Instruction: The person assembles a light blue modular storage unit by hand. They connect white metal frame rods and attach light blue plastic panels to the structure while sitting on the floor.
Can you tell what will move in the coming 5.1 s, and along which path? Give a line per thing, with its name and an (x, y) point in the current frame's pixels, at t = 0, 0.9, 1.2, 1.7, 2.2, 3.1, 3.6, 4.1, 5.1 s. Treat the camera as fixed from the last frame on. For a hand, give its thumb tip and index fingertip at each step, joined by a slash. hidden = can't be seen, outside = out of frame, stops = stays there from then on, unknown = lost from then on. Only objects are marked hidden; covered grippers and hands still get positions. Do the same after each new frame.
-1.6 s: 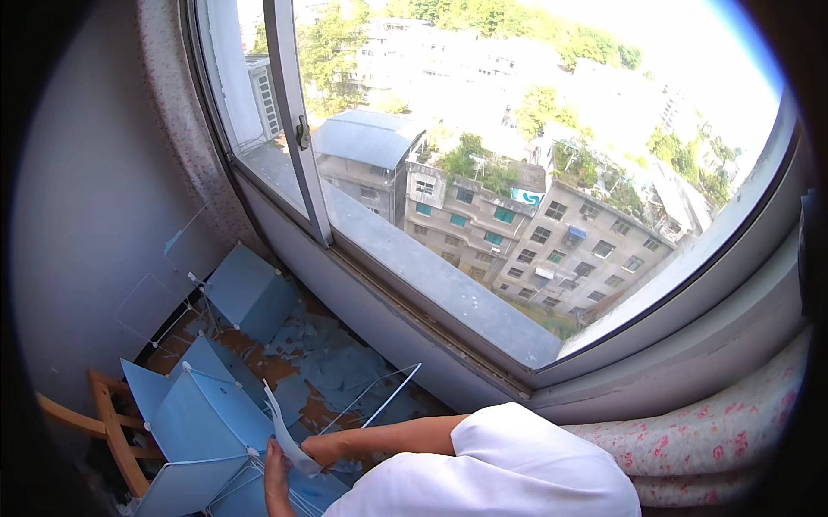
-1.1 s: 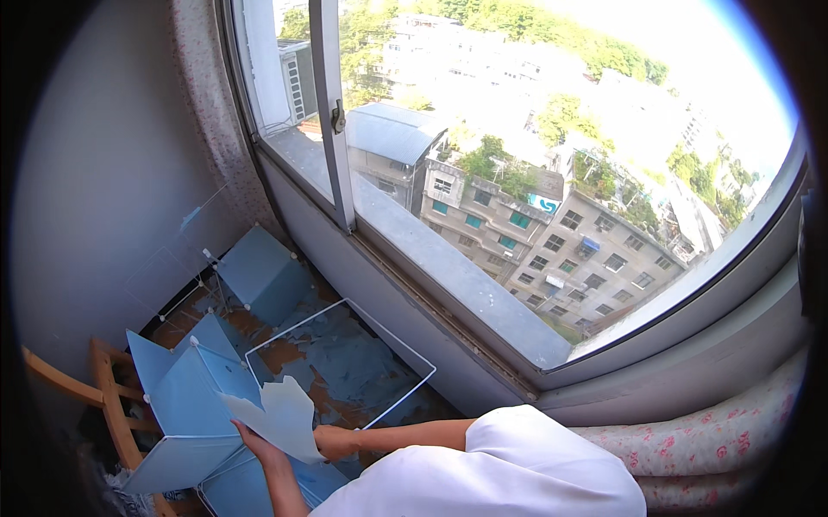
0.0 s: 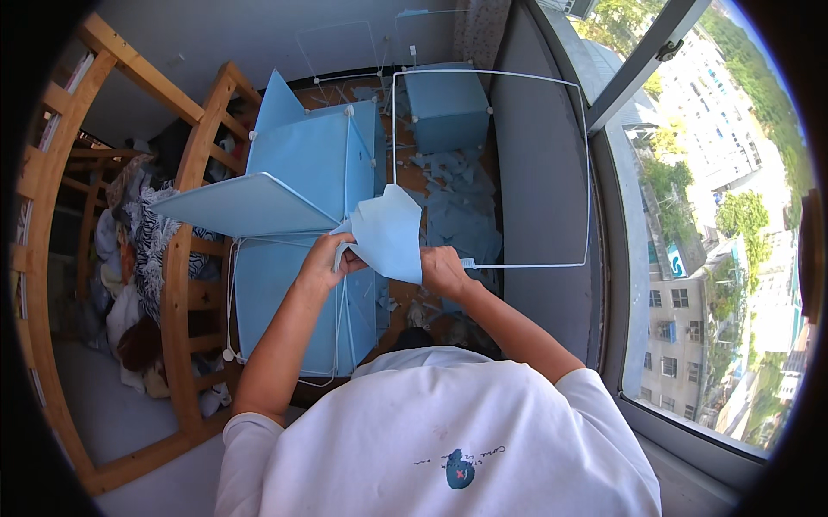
white wire frame with torn light blue plastic sheet: (433, 213) (452, 215) (449, 223) (451, 231) (432, 240) (407, 213) (386, 235) (398, 245) (430, 245)
left hand: (351, 231)/(360, 229) (412, 231)/(386, 225) (398, 231)/(382, 232) (405, 248)/(400, 263) (398, 252)/(402, 271) (367, 216)/(377, 237) (377, 240)/(386, 248) (369, 244)/(389, 253) (412, 270)/(421, 275)
right hand: (416, 267)/(418, 265) (396, 248)/(403, 247) (403, 249)/(406, 246) (403, 255)/(403, 258) (408, 269)/(407, 264) (419, 255)/(412, 266) (408, 288)/(405, 273) (411, 307)/(422, 304) (412, 306)/(422, 309)

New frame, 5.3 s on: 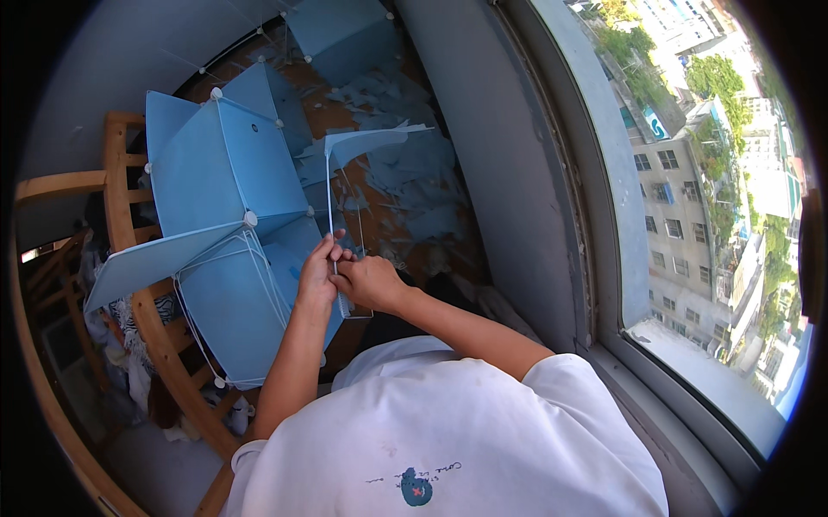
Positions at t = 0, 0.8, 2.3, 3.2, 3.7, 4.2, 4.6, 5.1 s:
white wire frame with torn light blue plastic sheet: (336, 200) (333, 197) (367, 184) (321, 217) (328, 212) (321, 215) (322, 216) (352, 208)
left hand: (329, 234)/(342, 233) (331, 200)/(343, 197) (359, 239)/(371, 237) (343, 260)/(345, 240) (354, 249)/(360, 247) (349, 251)/(360, 255) (350, 259)/(355, 257) (344, 267)/(354, 272)
right hand: (338, 281)/(348, 279) (336, 259)/(352, 260) (369, 241)/(371, 228) (348, 263)/(336, 241) (348, 260)/(331, 252) (348, 260)/(335, 252) (343, 261)/(338, 256) (331, 245)/(334, 235)

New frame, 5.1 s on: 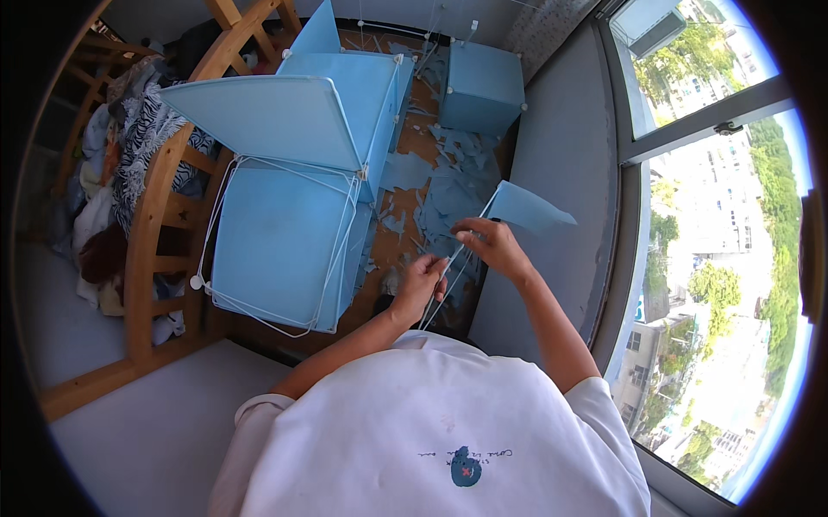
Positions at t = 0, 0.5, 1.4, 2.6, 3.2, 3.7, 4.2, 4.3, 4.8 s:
white wire frame with torn light blue plastic sheet: (489, 226) (496, 226) (490, 209) (508, 199) (476, 219) (482, 218) (486, 217) stops
left hand: (446, 261)/(449, 270) (452, 261)/(459, 275) (455, 270)/(464, 285) (448, 269)/(451, 280) (460, 218)/(460, 232) (467, 201)/(474, 216) (473, 193)/(478, 205) (474, 194)/(479, 204) (479, 193)/(488, 204)
right hand: (460, 239)/(461, 234) (454, 249)/(461, 250) (481, 210)/(484, 203) (504, 196)/(499, 184) (465, 230)/(470, 230) (460, 236)/(465, 236) (463, 236)/(464, 234) (464, 238)/(466, 236) (469, 243)/(472, 232)

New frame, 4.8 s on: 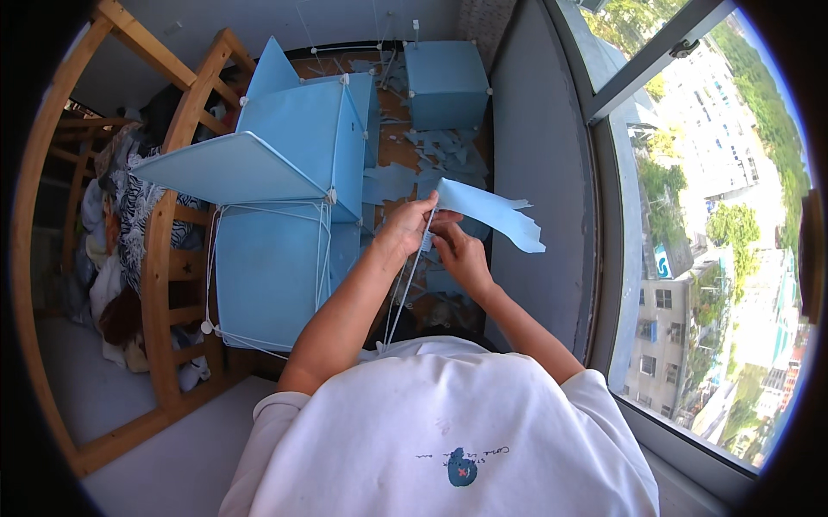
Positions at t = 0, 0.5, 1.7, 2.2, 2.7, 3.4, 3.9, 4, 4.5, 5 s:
white wire frame with torn light blue plastic sheet: (450, 217) (451, 217) (465, 190) (461, 215) (454, 223) (445, 248) (448, 231) (448, 230) (442, 231) (432, 232)
left hand: (435, 192)/(449, 200) (436, 193)/(450, 201) (434, 205)/(440, 226) (452, 252)/(458, 259) (441, 268)/(440, 272) (449, 183)/(453, 182) (449, 157)/(455, 162) (450, 160)/(457, 166) (396, 142)/(401, 150) (386, 142)/(395, 151)
right hand: (435, 243)/(436, 232) (435, 251)/(438, 234) (514, 220)/(519, 212) (502, 198)/(512, 186) (494, 190)/(489, 197) (463, 210)/(464, 218) (478, 196)/(496, 175) (464, 204)/(479, 187) (518, 222)/(520, 226) (464, 271)/(468, 266)

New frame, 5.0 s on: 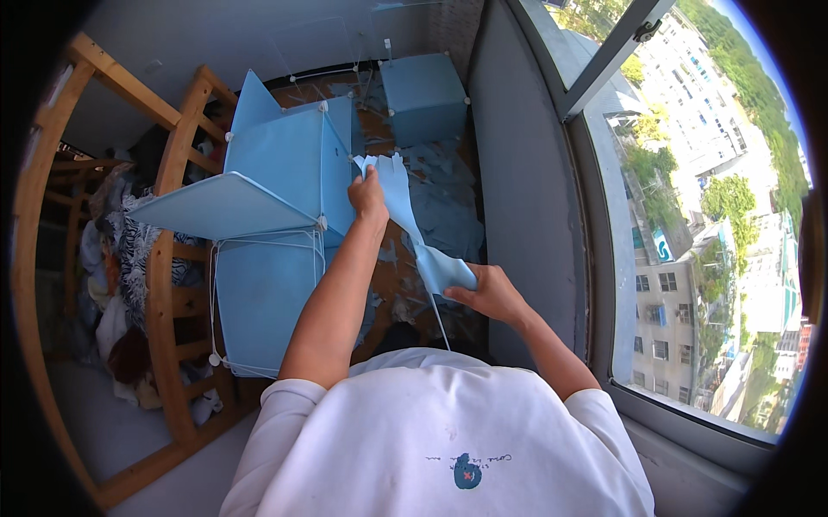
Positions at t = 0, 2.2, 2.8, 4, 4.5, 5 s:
white wire frame with torn light blue plastic sheet: (420, 248) (421, 248) (438, 245) (432, 267) stops
left hand: (368, 166)/(377, 173) (426, 204)/(435, 208) (434, 178)/(455, 184) (444, 242)/(445, 239) (425, 247)/(429, 244) (431, 242)/(427, 238)
right hand: (454, 283)/(458, 277) (435, 300)/(458, 304) (454, 243)/(448, 237) (443, 216)/(436, 236) (437, 218)/(426, 236) (437, 229)/(431, 235)

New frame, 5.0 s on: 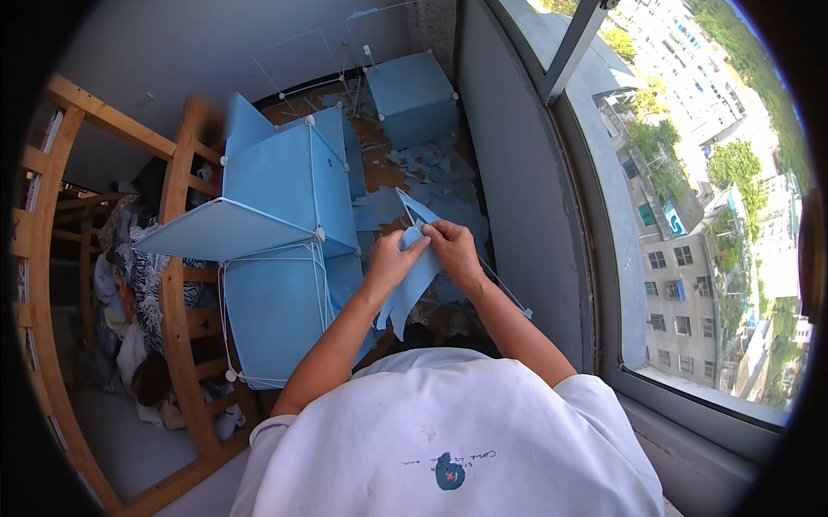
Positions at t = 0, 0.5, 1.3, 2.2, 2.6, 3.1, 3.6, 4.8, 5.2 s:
white wire frame with torn light blue plastic sheet: (420, 268) (416, 272) (416, 277) (406, 256) (396, 268) (391, 275) (396, 283) (402, 250) (399, 230)
left hand: (422, 242)/(418, 239) (425, 242)/(425, 238) (422, 254)/(420, 251) (378, 226)/(371, 220) (373, 244)/(366, 236) (393, 243)/(393, 238) (397, 250)/(395, 253) (395, 216)/(392, 223) (405, 221)/(400, 190)
right hand: (425, 229)/(421, 236) (425, 223)/(420, 237) (421, 223)/(418, 239) (430, 259)/(426, 271) (447, 238)/(441, 250) (419, 251)/(430, 255) (433, 236)/(436, 254) (439, 283)/(433, 299) (428, 291)/(425, 307)

